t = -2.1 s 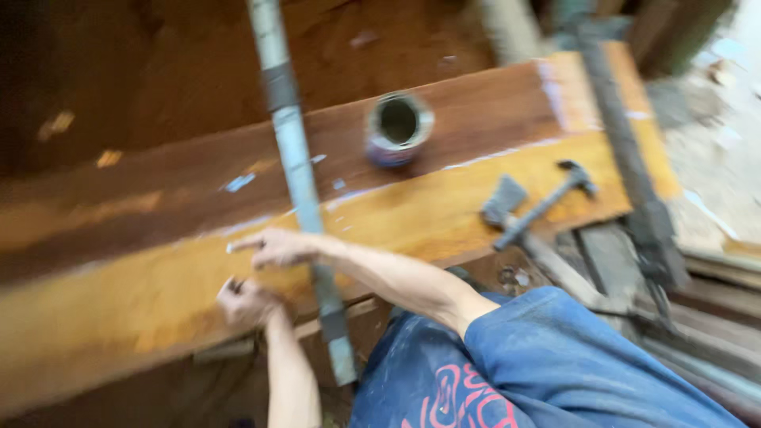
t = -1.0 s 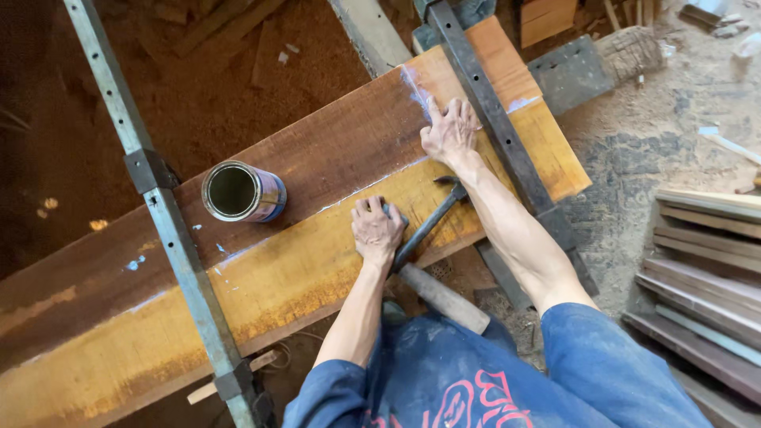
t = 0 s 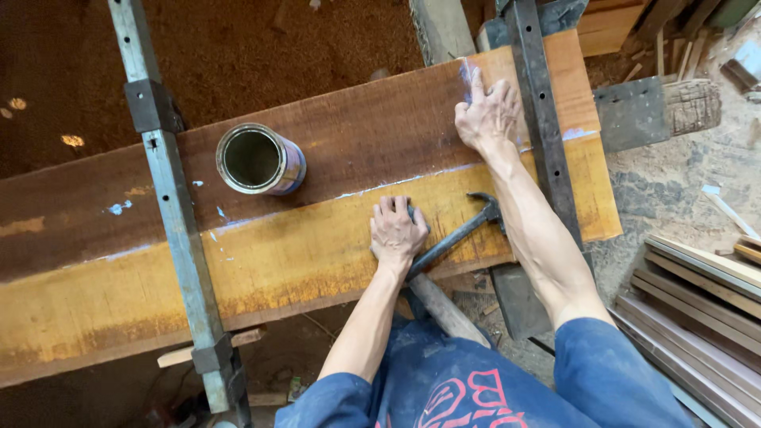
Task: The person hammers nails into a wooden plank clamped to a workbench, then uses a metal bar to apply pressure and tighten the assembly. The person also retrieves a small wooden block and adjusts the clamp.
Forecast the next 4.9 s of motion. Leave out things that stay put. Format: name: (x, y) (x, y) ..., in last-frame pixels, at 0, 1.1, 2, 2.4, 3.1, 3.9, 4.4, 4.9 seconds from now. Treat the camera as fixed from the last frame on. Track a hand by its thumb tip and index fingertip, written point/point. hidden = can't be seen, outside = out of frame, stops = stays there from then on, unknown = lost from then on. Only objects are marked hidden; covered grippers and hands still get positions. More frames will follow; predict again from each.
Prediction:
left hand: (417, 212)/(406, 203) (413, 209)/(405, 200) (415, 230)/(406, 214) (392, 245)/(389, 232) (379, 248)/(376, 234) (331, 303)/(303, 282) (341, 311)/(307, 287) (309, 399)/(302, 389)
right hand: (462, 108)/(477, 69) (465, 161)/(483, 143) (462, 278)/(473, 258) (458, 270)/(471, 264) (390, 277)/(396, 265) (337, 294)/(326, 247) (348, 278)/(337, 249) (322, 360)/(308, 344)

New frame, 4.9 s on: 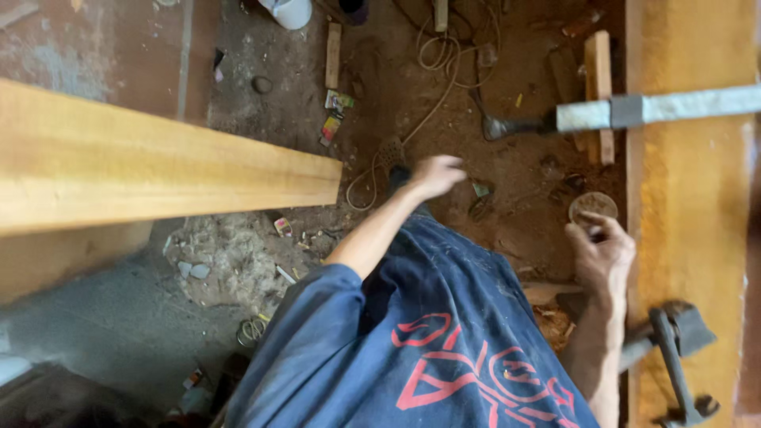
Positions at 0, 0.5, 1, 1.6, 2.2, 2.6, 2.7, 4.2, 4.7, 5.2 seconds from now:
left hand: (458, 179)/(455, 165) (302, 180)/(298, 185) (311, 60)/(307, 66) outside outside outside outside outside outside outside
right hand: (568, 232)/(582, 216) (463, 72)/(461, 44) outside outside outside outside outside outside outside outside

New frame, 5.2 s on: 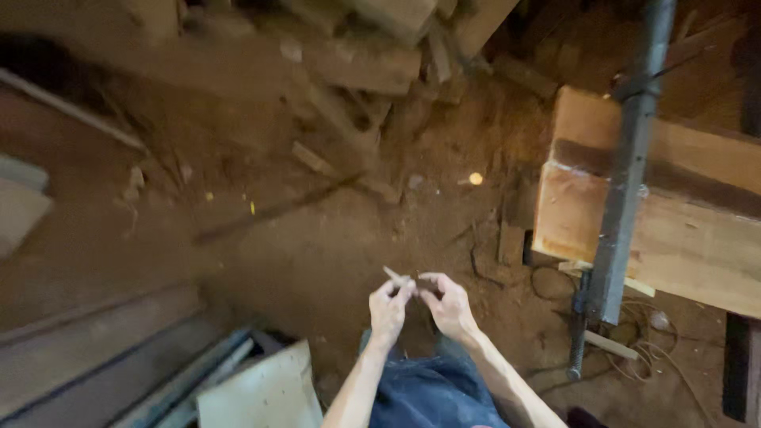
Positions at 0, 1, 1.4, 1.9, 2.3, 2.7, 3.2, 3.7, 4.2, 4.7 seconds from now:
pointed pale wood chip: (397, 278) (412, 171) hidden hidden hidden hidden hidden hidden hidden hidden
left hand: (409, 284)/(410, 285) (409, 177)/(412, 172) (372, 136)/(380, 131) (320, 87)/(335, 95) (334, 68)/(335, 69) (388, 18)/(390, 18) outside outside outside outside
right hand: (423, 291)/(421, 283) (444, 120)/(437, 119) (426, 128)/(427, 124) (395, 91)/(400, 78) (373, 91)/(382, 86) (413, 73)/(415, 71) (453, 42)/(452, 42) outside outside outside

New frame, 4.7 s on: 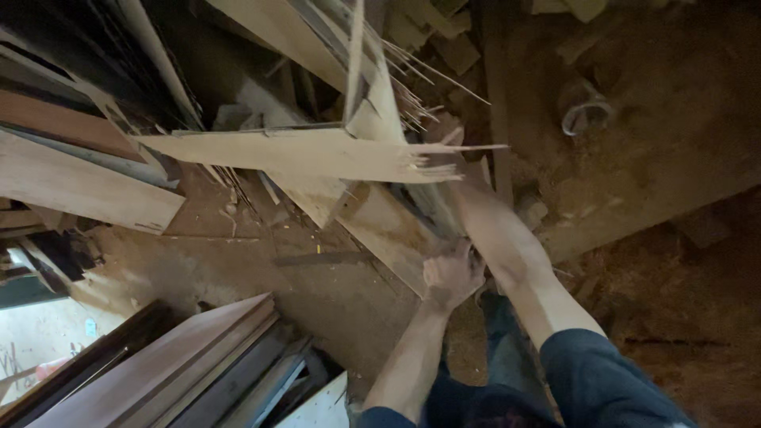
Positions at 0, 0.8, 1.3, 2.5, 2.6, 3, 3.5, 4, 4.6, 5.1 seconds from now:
thin wood splinter: hidden (529, 365) outside outside outside outside outside outside outside outside
left hand: (478, 257)/(470, 245) (458, 276)/(455, 249) outside outside outside outside outside outside outside outside
right hand: (423, 128)/(426, 122) (512, 380)/(512, 372) outside outside outside outside outside outside outside outside

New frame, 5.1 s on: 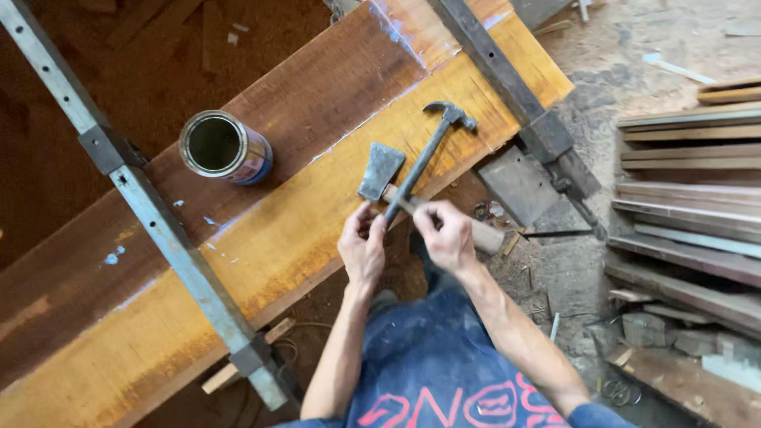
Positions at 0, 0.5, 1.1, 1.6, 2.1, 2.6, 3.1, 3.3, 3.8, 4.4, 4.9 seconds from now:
claw hammer: (424, 157) (424, 157) (424, 157) (424, 157) (431, 146) (454, 77) (440, 65) (433, 58) (435, 55) (432, 51) (445, 71)
thin wood splinter: (404, 204) (423, 42) (399, 22) (396, 16) (407, 26) stops
left hand: (379, 217)/(370, 204) (394, 89)/(388, 79) (389, 50)/(382, 40) (390, 52)/(383, 41) (396, 58)/(398, 28) stops
right hand: (418, 210)/(421, 209) (430, 58)/(434, 63) (410, 44)/(415, 46) (412, 43)/(424, 39) (421, 139)/(444, 137) (446, 68)/(448, 54) (433, 57)/(438, 35) (430, 54)/(433, 33) (429, 52)/(431, 34) (425, 46)/(431, 28) (442, 56)/(447, 46)

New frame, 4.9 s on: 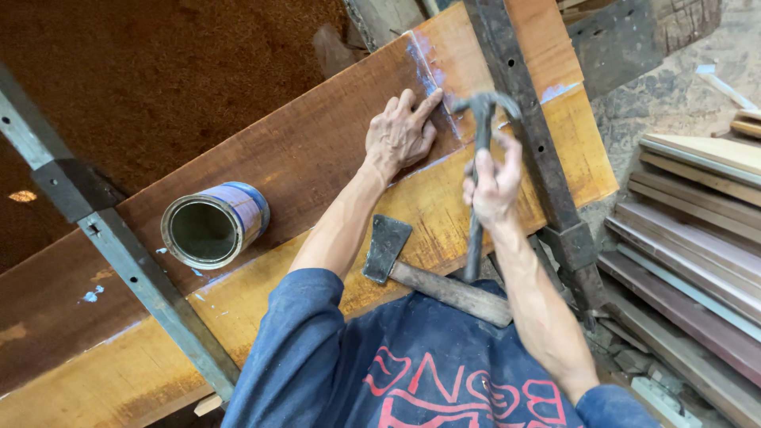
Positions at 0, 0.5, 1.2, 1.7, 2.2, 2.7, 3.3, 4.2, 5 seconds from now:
claw hammer: (482, 166) (449, 188) (476, 165) (472, 151) (468, 157) (475, 144) (474, 114) (465, 152) (468, 161)
thin wood splinter: (448, 114) (449, 109) (447, 111) (444, 112) (441, 117) (441, 108) (442, 100) (434, 98) (441, 95)
left hand: (429, 126)/(439, 90) (426, 127)/(439, 93) (426, 123)/(436, 86) (426, 123)/(435, 86) (427, 127)/(435, 91) (425, 120)/(431, 80) (426, 121)/(416, 104) (425, 120)/(424, 82) (430, 122)/(431, 83)
right hand: (482, 151)/(491, 134) (463, 168)/(466, 161) (468, 154)/(482, 138) (465, 145)/(475, 128) (464, 148)/(472, 130) (470, 132)/(481, 112) (464, 117)/(473, 98) (458, 141)/(466, 123) (458, 144)/(469, 125)

